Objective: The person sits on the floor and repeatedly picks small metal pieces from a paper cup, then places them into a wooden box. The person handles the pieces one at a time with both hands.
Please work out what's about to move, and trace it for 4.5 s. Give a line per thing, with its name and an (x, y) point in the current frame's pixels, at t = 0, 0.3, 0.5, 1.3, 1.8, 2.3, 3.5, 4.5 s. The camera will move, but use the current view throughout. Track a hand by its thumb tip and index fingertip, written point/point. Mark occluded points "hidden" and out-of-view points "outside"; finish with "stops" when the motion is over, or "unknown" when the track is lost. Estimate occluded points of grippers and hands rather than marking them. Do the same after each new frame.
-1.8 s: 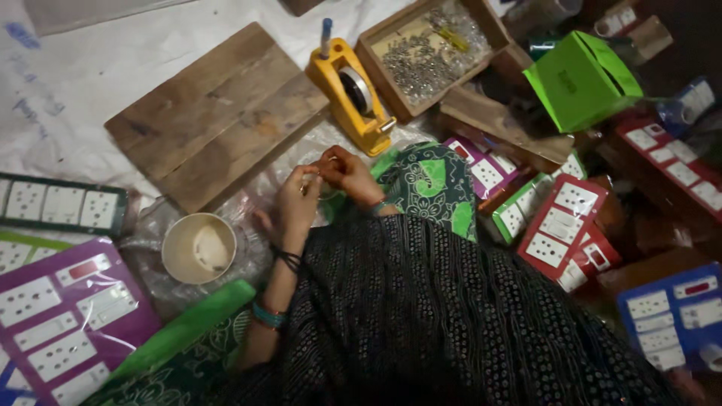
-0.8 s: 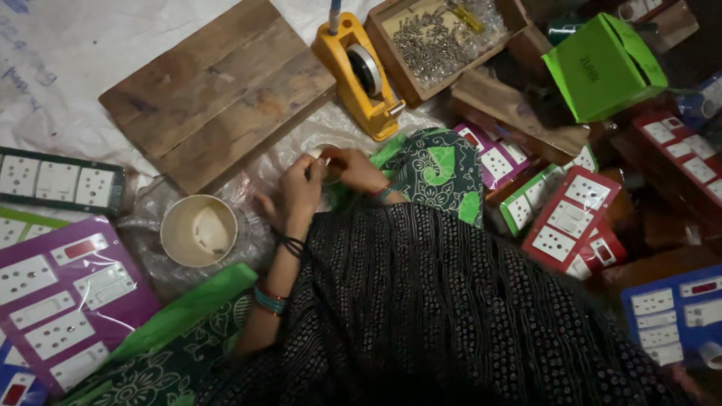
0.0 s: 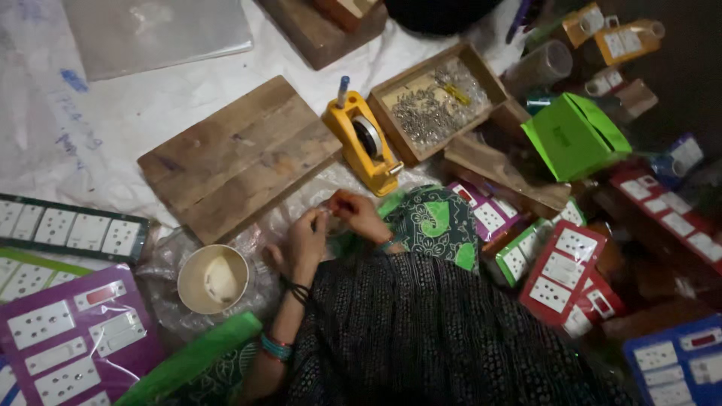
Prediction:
left hand: (320, 212)/(322, 213) (332, 206)/(331, 204) (334, 206)/(333, 205) (332, 201)/(332, 203) (313, 195)/(329, 194) (324, 197)/(340, 210) (333, 201)/(332, 205) (332, 202)/(330, 206)
right hand: (330, 216)/(319, 206) (342, 206)/(337, 195) (343, 215)/(338, 207) (342, 205)/(338, 199) (339, 213)/(335, 209) (333, 220)/(331, 217) (340, 210)/(336, 207) (344, 210)/(335, 203)

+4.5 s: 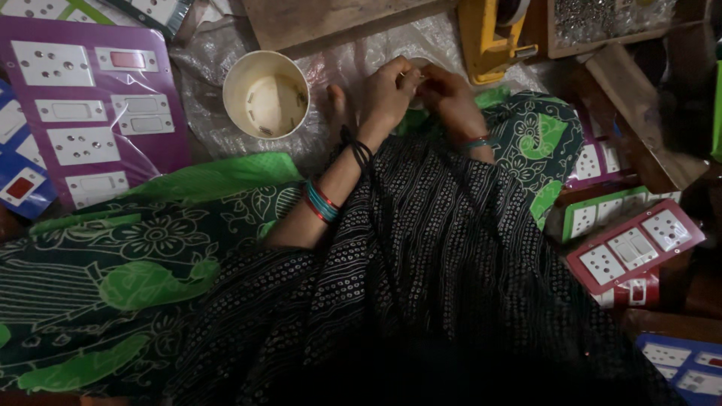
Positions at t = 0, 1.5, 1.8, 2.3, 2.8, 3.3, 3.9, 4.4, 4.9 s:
bunch of small metal screws: (415, 77) hidden hidden (395, 74) (395, 76) (389, 81) hidden hidden (420, 69)
left hand: (416, 72)/(410, 77) (412, 70)/(406, 75) (404, 68)/(401, 69) (398, 72)/(393, 81) (393, 67)/(395, 81) (381, 60)/(394, 78) (404, 76)/(404, 86) (419, 78)/(419, 85) (425, 73)/(420, 75)
right hand: (426, 88)/(420, 75) (434, 78)/(429, 70) (409, 77)/(408, 70) (402, 77)/(401, 76) (398, 76)/(397, 73) (387, 97)/(387, 92) (415, 75)/(416, 72) (426, 73)/(427, 73) (431, 75)/(432, 73)

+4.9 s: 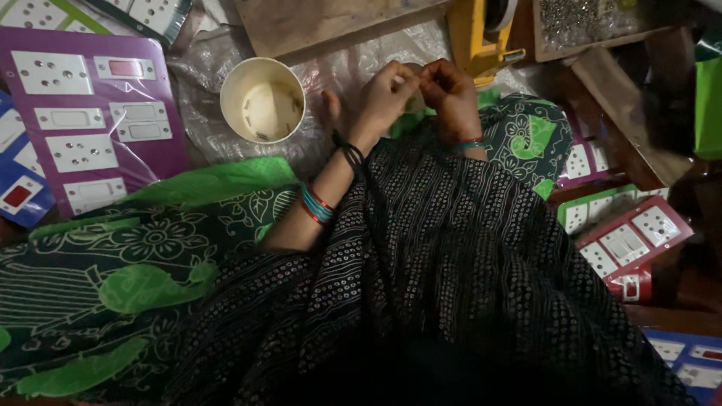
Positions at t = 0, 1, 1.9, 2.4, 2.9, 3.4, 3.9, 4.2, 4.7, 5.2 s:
bunch of small metal screws: (411, 77) (390, 86) (423, 79) (445, 79) (406, 91) (388, 93) (400, 88) (409, 85) (400, 80) (397, 88)
left hand: (415, 80)/(410, 82) (384, 77)/(386, 91) (428, 72)/(421, 79) (425, 73)/(410, 64) (398, 71)/(391, 62) (384, 71)/(393, 69) (393, 83)/(400, 87) (403, 80)/(406, 85) (398, 80)/(396, 89) (397, 85)/(395, 90)
right hand: (421, 82)/(422, 80) (395, 80)/(396, 78) (426, 74)/(428, 78) (452, 65)/(454, 66) (409, 104)/(408, 101) (388, 105)/(386, 91) (409, 82)/(406, 77) (416, 80)/(415, 76) (406, 89)/(407, 78) (398, 99)/(396, 85)

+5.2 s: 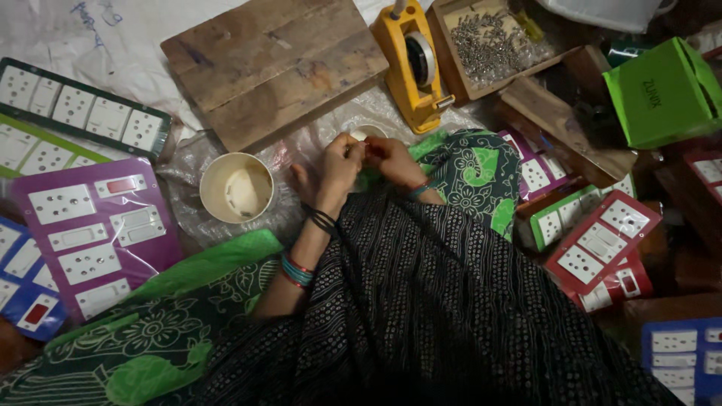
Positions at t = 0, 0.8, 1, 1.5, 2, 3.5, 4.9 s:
left hand: (363, 144)/(362, 149) (333, 146)/(332, 148) (344, 146)/(335, 158) (363, 134)/(372, 141) (353, 127)/(374, 132) (370, 139)/(371, 142) (370, 138)/(365, 143)
right hand: (367, 156)/(362, 144) (351, 141)/(345, 131) (346, 158)/(344, 142) (384, 132)/(383, 133) (378, 140)/(376, 141) (382, 135)/(386, 125) (383, 160)/(369, 143)

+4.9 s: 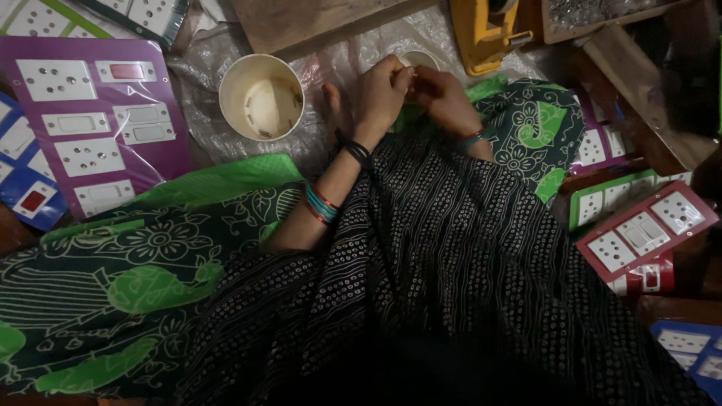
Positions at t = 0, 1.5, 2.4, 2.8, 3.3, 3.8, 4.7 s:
bunch of small metal screws: (411, 74) (386, 83) (402, 74) (400, 76) (398, 70) hidden hidden
left hand: (409, 70)/(401, 75) (389, 52)/(400, 54) (402, 76)/(406, 67) (404, 78)/(401, 70) (392, 69)/(388, 78) (398, 71)/(390, 76) (415, 67)/(410, 81)
right hand: (419, 99)/(407, 76) (395, 86)/(395, 66) (411, 68)/(414, 59) (411, 64)/(416, 54) (399, 78)/(396, 63) (403, 82)/(396, 59) (431, 79)/(429, 76)

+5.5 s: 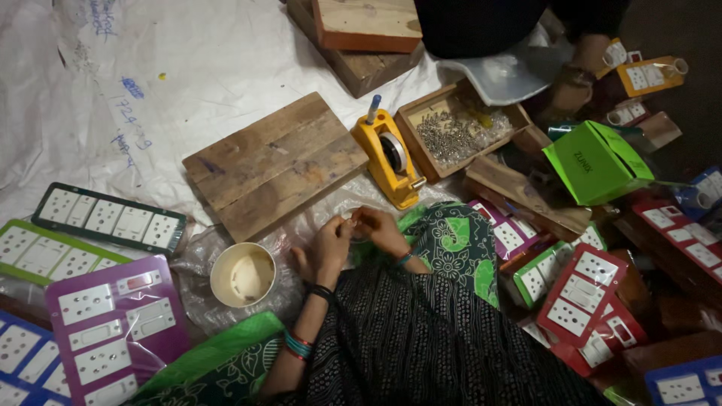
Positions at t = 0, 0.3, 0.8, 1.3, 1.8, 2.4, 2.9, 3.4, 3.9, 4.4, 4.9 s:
left hand: (348, 222)/(346, 225) (348, 219)/(346, 225) (346, 219)/(346, 228) (334, 217)/(346, 224) (338, 218)/(348, 226) (341, 214)/(354, 216) (347, 221)/(353, 227) (353, 221)/(352, 229) (363, 218)/(365, 224) (364, 222)/(361, 231) (355, 223)/(356, 226)
right hand: (357, 225)/(352, 218) (352, 225)/(349, 220) (350, 221)/(349, 220) (370, 212)/(364, 208) (345, 243)/(343, 235) (344, 242)/(341, 233) (354, 219)/(351, 217) (355, 220)/(349, 214) (377, 215)/(372, 208) (364, 234)/(355, 221) (365, 214)/(362, 208)

